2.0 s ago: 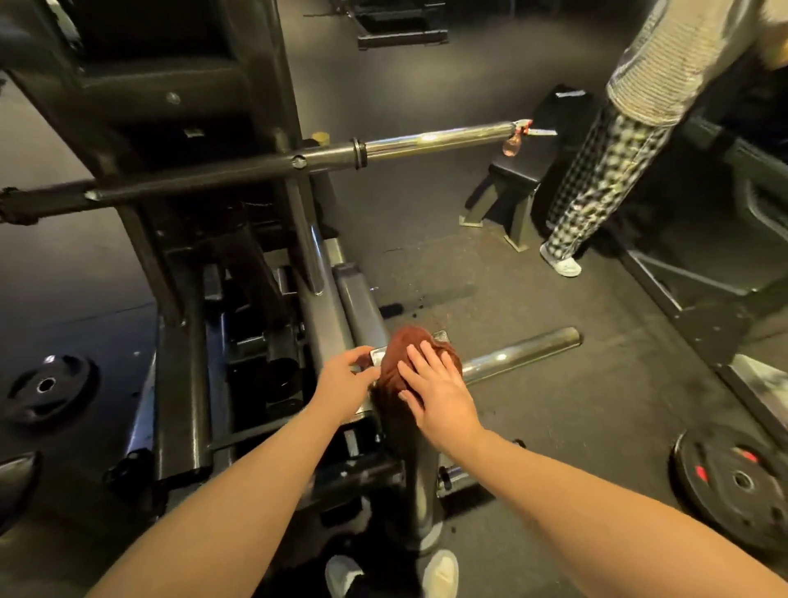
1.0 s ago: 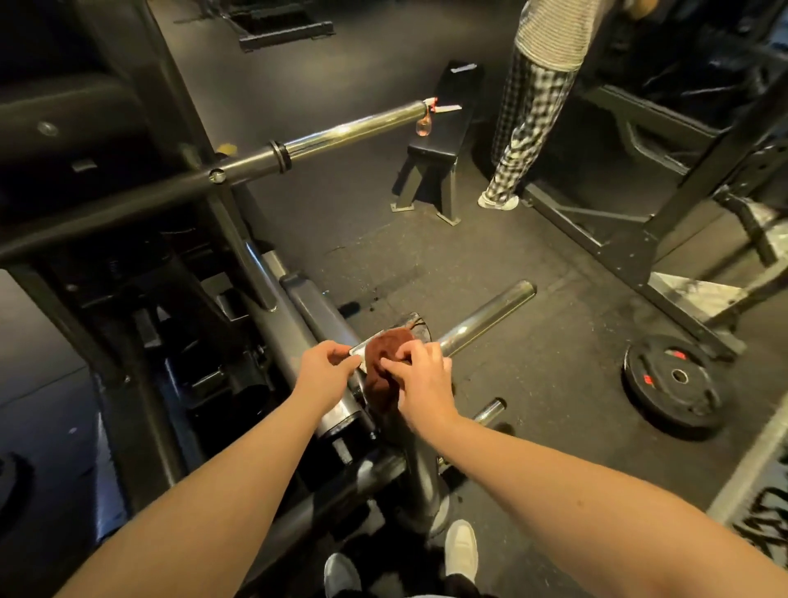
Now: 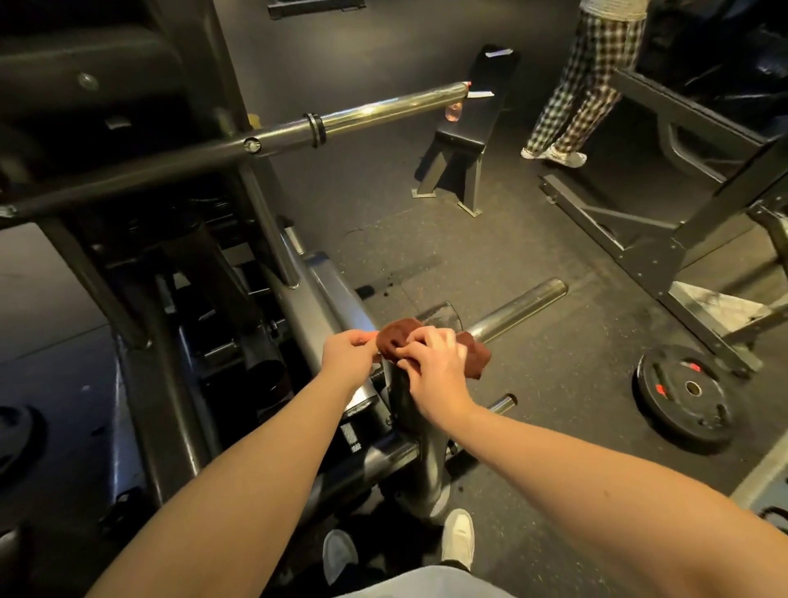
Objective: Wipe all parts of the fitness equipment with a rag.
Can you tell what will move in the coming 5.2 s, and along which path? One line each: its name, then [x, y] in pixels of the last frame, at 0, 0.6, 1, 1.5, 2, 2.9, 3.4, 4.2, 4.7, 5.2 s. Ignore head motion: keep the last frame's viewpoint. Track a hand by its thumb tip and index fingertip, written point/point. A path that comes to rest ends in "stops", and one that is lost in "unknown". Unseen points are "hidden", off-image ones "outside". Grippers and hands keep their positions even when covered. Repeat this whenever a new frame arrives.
reddish-brown rag: [419, 342] [407, 343] [417, 338] [425, 330] [429, 319] [418, 439] [431, 484] [468, 499] [447, 371] [442, 389]
left hand: [384, 342]/[385, 340] [381, 340]/[383, 340] [383, 338]/[382, 339] [381, 341]/[382, 340] [383, 343]/[380, 337] [397, 422]/[393, 431] [439, 487]/[423, 467] [474, 518]/[476, 491] [415, 378]/[400, 335] [413, 373]/[410, 343]
right hand: [405, 365]/[400, 359] [412, 367]/[408, 363] [412, 356]/[409, 355] [412, 342]/[410, 343] [428, 335]/[427, 335] [440, 419]/[432, 417] [436, 474]/[445, 457] [481, 491]/[470, 479] [464, 376]/[474, 349] [441, 396]/[463, 371]

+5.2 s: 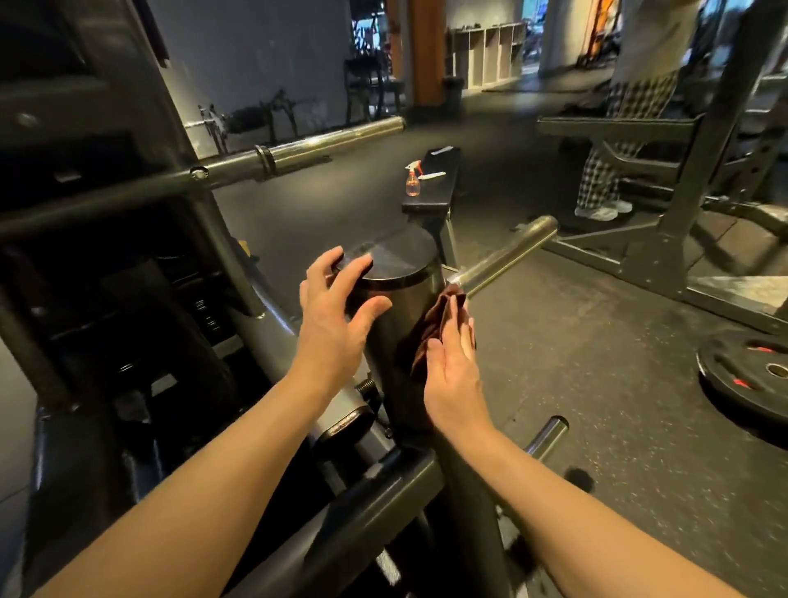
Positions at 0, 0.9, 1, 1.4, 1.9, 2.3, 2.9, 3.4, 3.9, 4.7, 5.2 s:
reddish-brown rag: [433, 327] [413, 297] [412, 332] [417, 345] [446, 439] [414, 394] [372, 326] [410, 429] [405, 382] [406, 377] [450, 477]
left hand: [384, 299]/[370, 258] [381, 352]/[365, 320] [385, 365]/[375, 335] [377, 382]/[379, 361] [399, 402]/[382, 370] [413, 414]/[412, 379] [398, 340]/[373, 330] [406, 413]/[398, 427] [402, 381]/[392, 390] [440, 374]/[436, 382] [449, 452]/[454, 451]
right hand: [433, 335]/[453, 295] [419, 305]/[432, 256] [420, 343]/[430, 300] [419, 361]/[421, 320] [448, 442]/[446, 418] [426, 389]/[406, 371] [439, 379]/[438, 334] [454, 386]/[439, 343] [467, 406]/[448, 376] [475, 419]/[461, 384] [466, 450]/[448, 436]

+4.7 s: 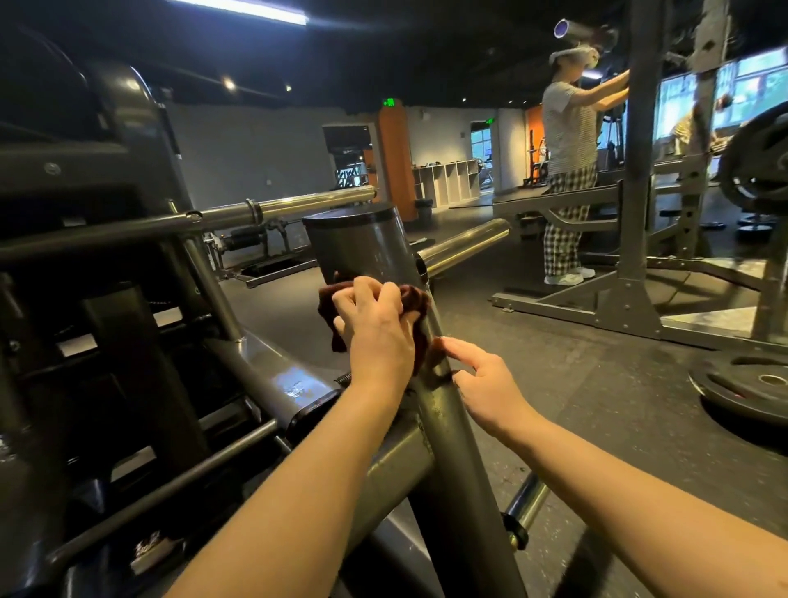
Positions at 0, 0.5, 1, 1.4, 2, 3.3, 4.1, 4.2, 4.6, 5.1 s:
reddish-brown rag: [376, 311] [429, 406] [454, 279] [438, 347] [450, 331] [459, 436] [410, 329] [411, 330] [408, 351] [430, 337]
left hand: [409, 309]/[404, 308] [424, 372]/[428, 369] [402, 379]/[363, 335] [405, 392]/[360, 335] [403, 393]/[356, 331] [440, 402]/[430, 398] [392, 315]/[378, 310] [388, 325]/[374, 316] [402, 384]/[372, 349] [405, 399]/[378, 378]
right hand: [452, 368]/[435, 337] [441, 373]/[424, 372] [489, 257]/[494, 255] [436, 349]/[425, 344] [459, 314]/[437, 302] [476, 419]/[464, 383] [415, 289]/[420, 279] [409, 300]/[423, 281] [416, 321]/[434, 296] [435, 331]/[429, 300]

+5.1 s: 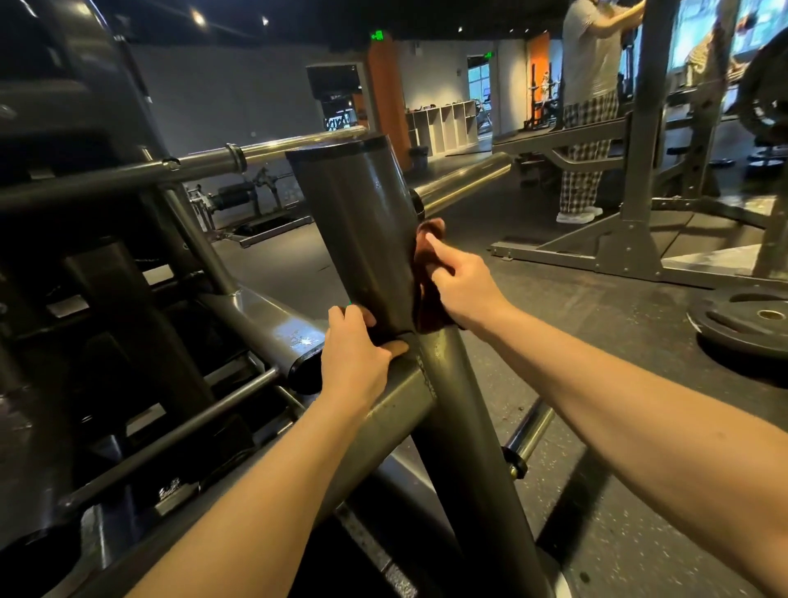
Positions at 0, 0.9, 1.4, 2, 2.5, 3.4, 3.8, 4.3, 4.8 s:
reddish-brown rag: [428, 277] [435, 334] [428, 319] [449, 369] [468, 399] [485, 429] [478, 404] [486, 421] [463, 370]
left hand: [405, 340]/[376, 320] [400, 348]/[376, 328] [398, 371]/[382, 355] [393, 371]/[378, 348] [395, 373]/[381, 357] [443, 426]/[430, 360] [444, 421]/[429, 359] [454, 445]/[448, 393] [468, 461]/[429, 449]
right hand: [434, 271]/[426, 239] [433, 351]/[441, 318] [443, 303]/[443, 284] [456, 370]/[456, 341] [475, 410]/[465, 398] [487, 418]/[482, 403] [481, 391]/[477, 374] [487, 403]/[479, 397] [465, 356]/[462, 339]

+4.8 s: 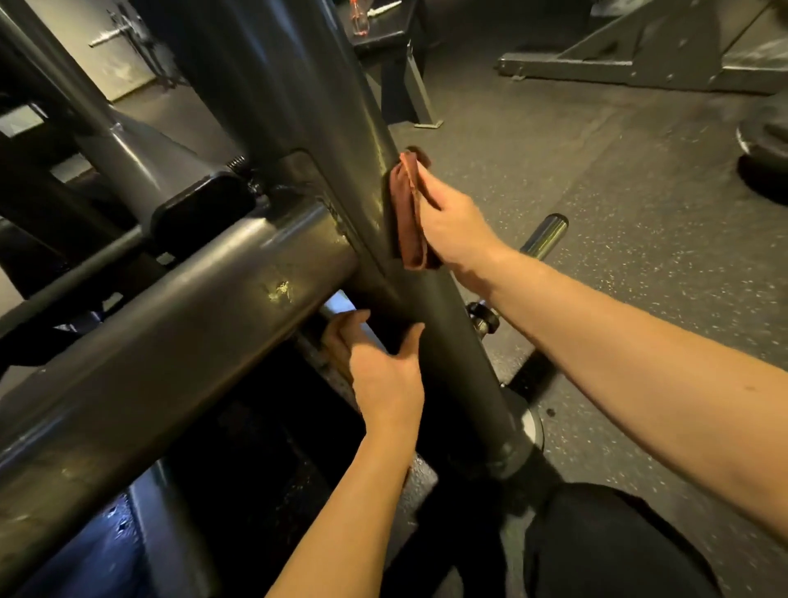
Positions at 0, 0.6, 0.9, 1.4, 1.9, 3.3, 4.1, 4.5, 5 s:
reddish-brown rag: [410, 212] [486, 352] [461, 307] [506, 413] [513, 422] [444, 405] [351, 337] [370, 319] [415, 394]
left hand: [416, 324]/[368, 314] [443, 380]/[394, 343] [449, 392]/[399, 358] [449, 397]/[403, 369] [450, 400]/[401, 369] [436, 398]/[432, 378] [368, 340]/[349, 333] [397, 316]/[385, 324] [442, 390]/[426, 405]
right hand: [408, 191]/[410, 168] [484, 372]/[480, 336] [467, 315]/[463, 280] [501, 394]/[499, 386] [512, 417]/[507, 418] [453, 377]/[437, 380] [465, 339]/[457, 306] [466, 355]/[465, 312] [478, 376]/[473, 327]

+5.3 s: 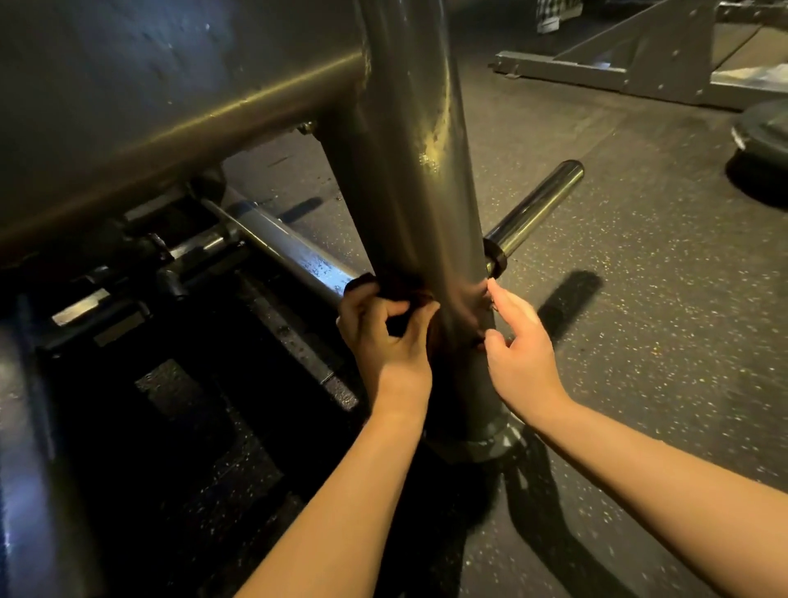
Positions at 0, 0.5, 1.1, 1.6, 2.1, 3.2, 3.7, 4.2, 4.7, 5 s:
reddish-brown rag: [394, 308] [444, 405] [445, 402] [444, 392] [436, 276] [471, 255] [444, 123] outside outside outside
left hand: [435, 302]/[416, 311] [464, 407]/[445, 409] [471, 404]/[453, 408] [471, 393]/[453, 401] [466, 282]/[438, 293] [457, 207]/[472, 196] outside outside outside outside
right hand: [495, 336]/[491, 281] [509, 396]/[493, 348] [514, 397]/[495, 354] [512, 401]/[496, 362] [501, 380]/[492, 347] [483, 221]/[454, 228] [436, 174]/[431, 125] [427, 39]/outside outside [341, 38]/outside

